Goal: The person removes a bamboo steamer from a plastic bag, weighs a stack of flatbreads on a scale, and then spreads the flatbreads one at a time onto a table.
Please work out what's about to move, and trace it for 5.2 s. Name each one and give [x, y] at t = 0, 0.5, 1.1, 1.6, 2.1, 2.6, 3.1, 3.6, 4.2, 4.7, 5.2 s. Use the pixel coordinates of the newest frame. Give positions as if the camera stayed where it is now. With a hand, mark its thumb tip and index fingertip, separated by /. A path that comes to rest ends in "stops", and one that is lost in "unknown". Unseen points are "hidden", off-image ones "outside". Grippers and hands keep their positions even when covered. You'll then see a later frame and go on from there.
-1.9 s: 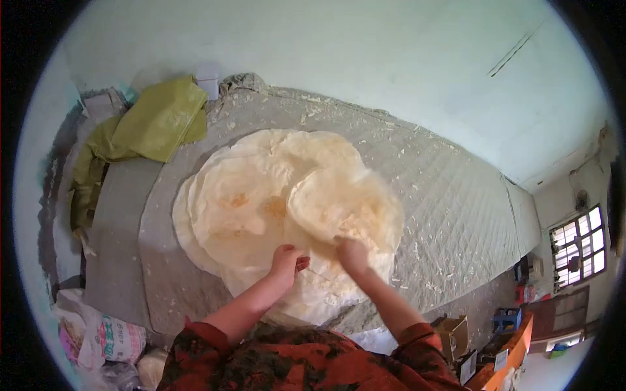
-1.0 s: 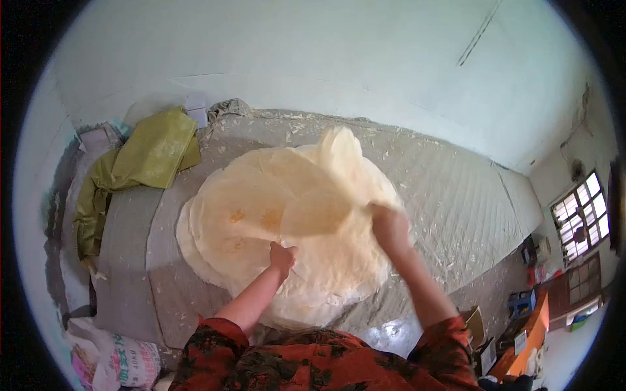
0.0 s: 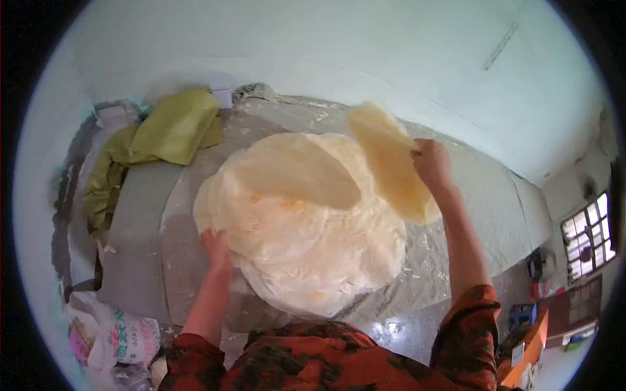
stack of round flatbreads: [393, 164] [267, 186] [251, 178] [255, 191] [261, 135] [256, 186] [256, 187] [291, 172] [313, 228] [317, 228] [300, 224]
left hand: [221, 227]/[216, 224] [234, 243]/[235, 241] [217, 213]/[210, 211] [222, 219]/[234, 220] [226, 235]/[221, 238] [236, 240]/[236, 238] [232, 222]/[242, 223] [229, 219]/[256, 205] [271, 241]/[273, 235] [277, 250]/[276, 239] [252, 225]/[254, 216]
right hand: [414, 154]/[412, 151] [268, 228]/[267, 228] [269, 202]/[268, 195] [250, 235]/[250, 229] [292, 127]/[288, 125] [264, 228]/[260, 224] [267, 206]/[266, 201] [368, 152]/[366, 143] [367, 237]/[360, 237] [373, 242]/[361, 242] [351, 227]/[343, 231]

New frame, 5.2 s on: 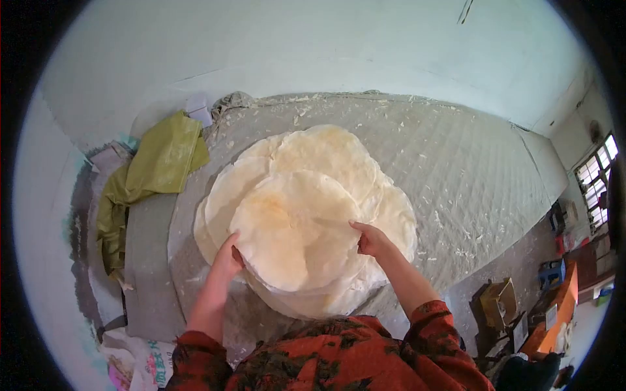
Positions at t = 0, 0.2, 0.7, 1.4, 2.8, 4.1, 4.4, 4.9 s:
stack of round flatbreads: [296, 230] [296, 230] [310, 191] [295, 221] [302, 220] [286, 203] [304, 227] [305, 228]
left hand: [246, 241]/[249, 230] [259, 264]/[261, 253] [247, 228]/[262, 223] [244, 241]/[242, 231] [246, 241]/[246, 233] [245, 255]/[241, 244] [243, 256]/[240, 251] [258, 245]/[249, 243]
right hand: [350, 223]/[344, 227] [344, 225]/[339, 224] [347, 226]/[344, 222] [352, 193]/[343, 207] [348, 218]/[350, 211] [332, 177]/[327, 176] [357, 225]/[356, 219] [355, 226]/[357, 219]

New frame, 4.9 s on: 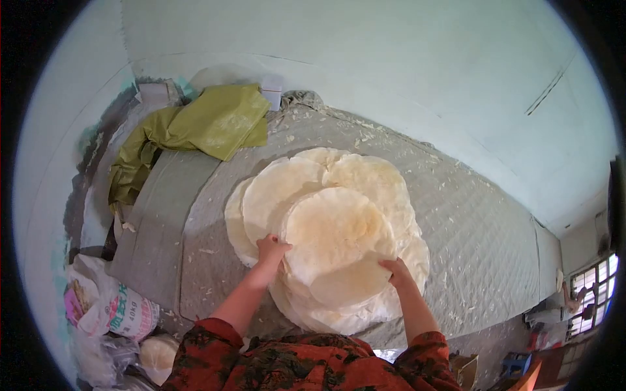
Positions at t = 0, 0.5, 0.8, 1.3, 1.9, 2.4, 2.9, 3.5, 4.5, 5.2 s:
stack of round flatbreads: [338, 246] [332, 245] [332, 246] [332, 247] [367, 267] outside outside outside outside outside
left hand: [290, 245]/[280, 240] [284, 247]/[282, 245] [281, 247]/[283, 241] [280, 247]/[280, 241] [299, 246]/[295, 230] [403, 356]/[410, 350] outside outside outside outside
right hand: [381, 261]/[383, 255] [382, 260]/[383, 256] [383, 255]/[381, 255] [379, 256]/[378, 255] [401, 275]/[407, 259] outside outside outside outside outside

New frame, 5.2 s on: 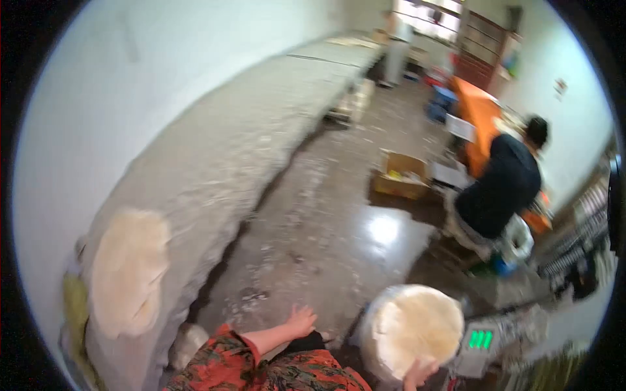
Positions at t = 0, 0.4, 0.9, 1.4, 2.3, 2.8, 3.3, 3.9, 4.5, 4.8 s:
stack of round flatbreads: [121, 236] [121, 236] [121, 236] [123, 243] [122, 241] [110, 222] [130, 242] [127, 236] [126, 252] [127, 251]

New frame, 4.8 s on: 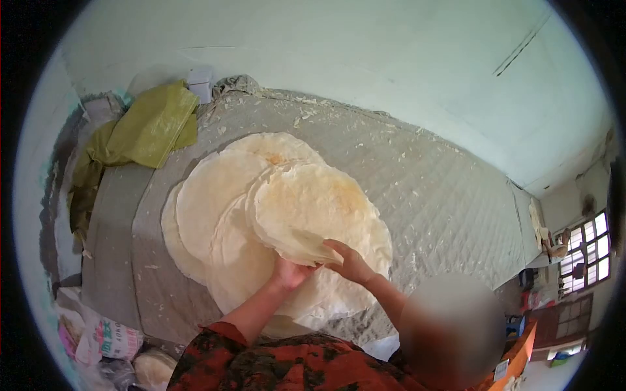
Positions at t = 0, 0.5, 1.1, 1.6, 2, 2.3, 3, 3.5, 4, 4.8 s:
stack of round flatbreads: [313, 213] [317, 217] [321, 220] [319, 212] [330, 185] [292, 238] [264, 252] [250, 218] [265, 261] [255, 269]
left hand: [289, 237]/[311, 237] [288, 240]/[312, 238] [288, 242]/[310, 241] [295, 243]/[317, 242] [261, 295]/[250, 286] [254, 294]/[243, 285] [254, 286]/[258, 280] [228, 290]/[225, 284] [228, 285]/[224, 278] [238, 294]/[240, 282]
right hand: [327, 265]/[327, 242] [335, 269]/[330, 237] [357, 250]/[346, 235] [333, 255]/[329, 239] [365, 194]/[354, 183] [303, 276]/[297, 272] [280, 295]/[278, 285] [323, 243]/[314, 233] [281, 289]/[274, 282] [263, 302]/[260, 291]

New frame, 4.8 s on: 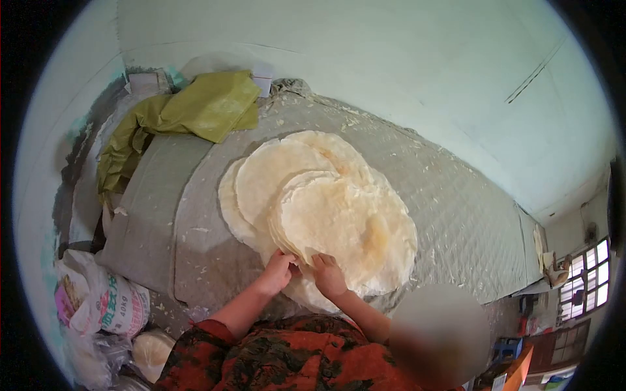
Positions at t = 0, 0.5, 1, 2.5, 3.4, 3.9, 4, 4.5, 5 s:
stack of round flatbreads: [333, 223] [338, 196] [328, 227] [424, 196] [424, 203] [384, 220] [386, 219] [413, 193] [383, 237]
left hand: [297, 257]/[299, 246] [289, 257]/[291, 253] [297, 255]/[304, 252] [352, 265]/[351, 266] [334, 261]/[326, 259] [344, 250]/[340, 244] [345, 249]/[342, 245] [327, 247]/[321, 243] [339, 263]/[341, 261]
right hand: [316, 268]/[315, 257] [366, 215]/[360, 209] [314, 268]/[317, 260] [425, 229]/[414, 220] [442, 203]/[442, 198] [380, 256]/[378, 253] [381, 254]/[380, 252] [438, 201]/[437, 197] [377, 274]/[377, 272]

